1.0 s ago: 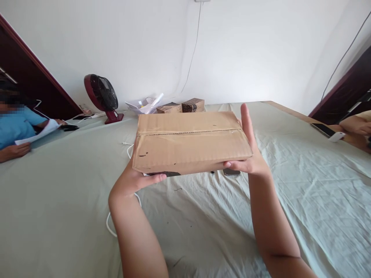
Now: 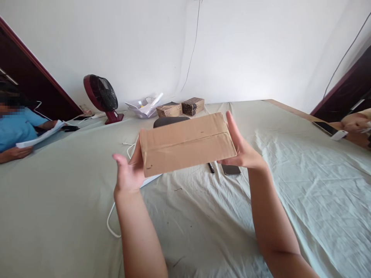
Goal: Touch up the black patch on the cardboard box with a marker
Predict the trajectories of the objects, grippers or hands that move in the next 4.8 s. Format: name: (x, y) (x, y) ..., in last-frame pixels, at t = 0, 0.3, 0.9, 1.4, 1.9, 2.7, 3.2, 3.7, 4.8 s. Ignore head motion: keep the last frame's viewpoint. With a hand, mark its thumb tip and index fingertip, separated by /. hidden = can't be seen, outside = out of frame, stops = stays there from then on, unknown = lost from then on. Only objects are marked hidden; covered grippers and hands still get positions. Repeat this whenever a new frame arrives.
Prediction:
cardboard box with black patch: (187, 144) (183, 147) (190, 135) (186, 141) (197, 139) (178, 134) (180, 157) (181, 157) (181, 161)
black marker: (210, 168) (210, 168) (210, 168) (210, 168) (210, 168) (210, 168) (207, 153) (213, 156) (217, 157)
left hand: (130, 157)/(150, 132) (158, 156)/(147, 135) (155, 153)/(150, 132) (174, 165)/(165, 130) (157, 147)/(143, 121) (152, 140)/(132, 127) (176, 155)/(167, 138) (179, 156)/(166, 135) (200, 154)/(186, 128)
right hand: (216, 165)/(222, 112) (233, 127)/(208, 124) (224, 142)/(230, 109) (216, 150)/(221, 116) (234, 139)/(226, 112) (209, 137)/(203, 128) (203, 156)/(206, 156) (212, 158)/(208, 153) (199, 156)/(197, 157)

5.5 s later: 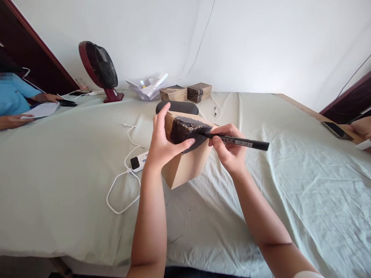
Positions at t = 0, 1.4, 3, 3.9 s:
cardboard box with black patch: (185, 150) (189, 147) (190, 142) (190, 142)
black marker: (235, 141) (248, 131) hidden (229, 139)
black marker cap: hidden hidden (187, 129) (207, 123)
left hand: (194, 142)/(171, 104) (186, 154)/(171, 108) (185, 118)/(188, 127) (197, 125)/(204, 120)
right hand: (212, 136)/(211, 136) (227, 132)/(224, 137) unknown

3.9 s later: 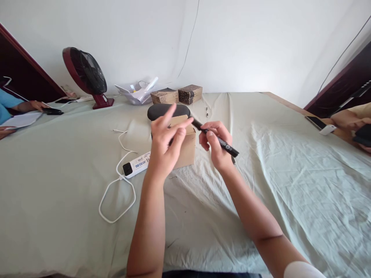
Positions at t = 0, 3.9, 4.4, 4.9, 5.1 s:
cardboard box with black patch: (183, 144) (180, 138) stops
black marker: (217, 139) (201, 148) stops
black marker cap: (197, 124) (200, 140) stops
left hand: (183, 127)/(191, 122) (179, 151)/(168, 138) stops
right hand: (206, 130)/(202, 130) (213, 139)/(216, 138) (212, 147)/(217, 147) (209, 148)/(219, 146) (208, 149)/(220, 145)

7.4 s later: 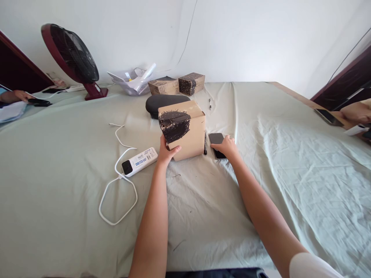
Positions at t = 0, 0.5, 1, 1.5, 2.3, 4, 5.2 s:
cardboard box with black patch: (182, 130) (182, 131) (182, 131) (182, 131) (182, 131) (185, 121) (198, 143)
black smartphone: (219, 145) (219, 146) (219, 146) (219, 145) (218, 145) (230, 141) (230, 141)
left hand: (181, 147)/(169, 131) (181, 147)/(169, 132) (181, 147)/(169, 132) (181, 146)/(169, 133) (181, 146)/(168, 131) (158, 141)/(152, 120) (173, 176)/(157, 110)
right hand: (212, 146)/(224, 140) (211, 145)/(225, 140) (211, 145)/(225, 139) (211, 145)/(223, 140) (212, 145)/(223, 140) (209, 144)/(218, 105) (220, 161)/(236, 89)

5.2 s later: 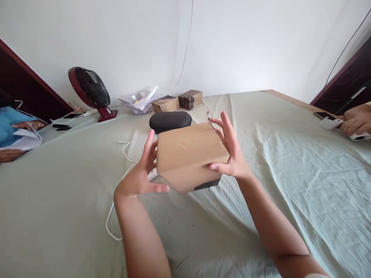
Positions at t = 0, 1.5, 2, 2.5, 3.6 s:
cardboard box with black patch: (190, 157) (165, 144) (156, 145) (182, 151) (156, 148)
right hand: (208, 172)/(219, 109) (197, 150)/(206, 120) (195, 157)/(202, 130) (206, 169)/(205, 125) (203, 151)/(199, 149)

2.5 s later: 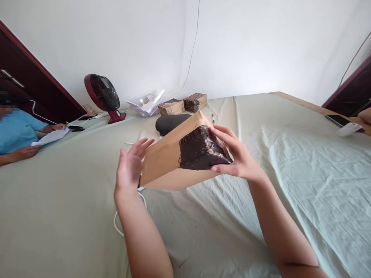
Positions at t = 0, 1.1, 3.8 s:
cardboard box with black patch: (185, 153) (161, 149) hidden
black marker: hidden (205, 149) (225, 146)
black marker cap: hidden (201, 144) (202, 161)
right hand: (209, 171)/(208, 129) (207, 154)/(203, 151) (211, 141)/(206, 135)

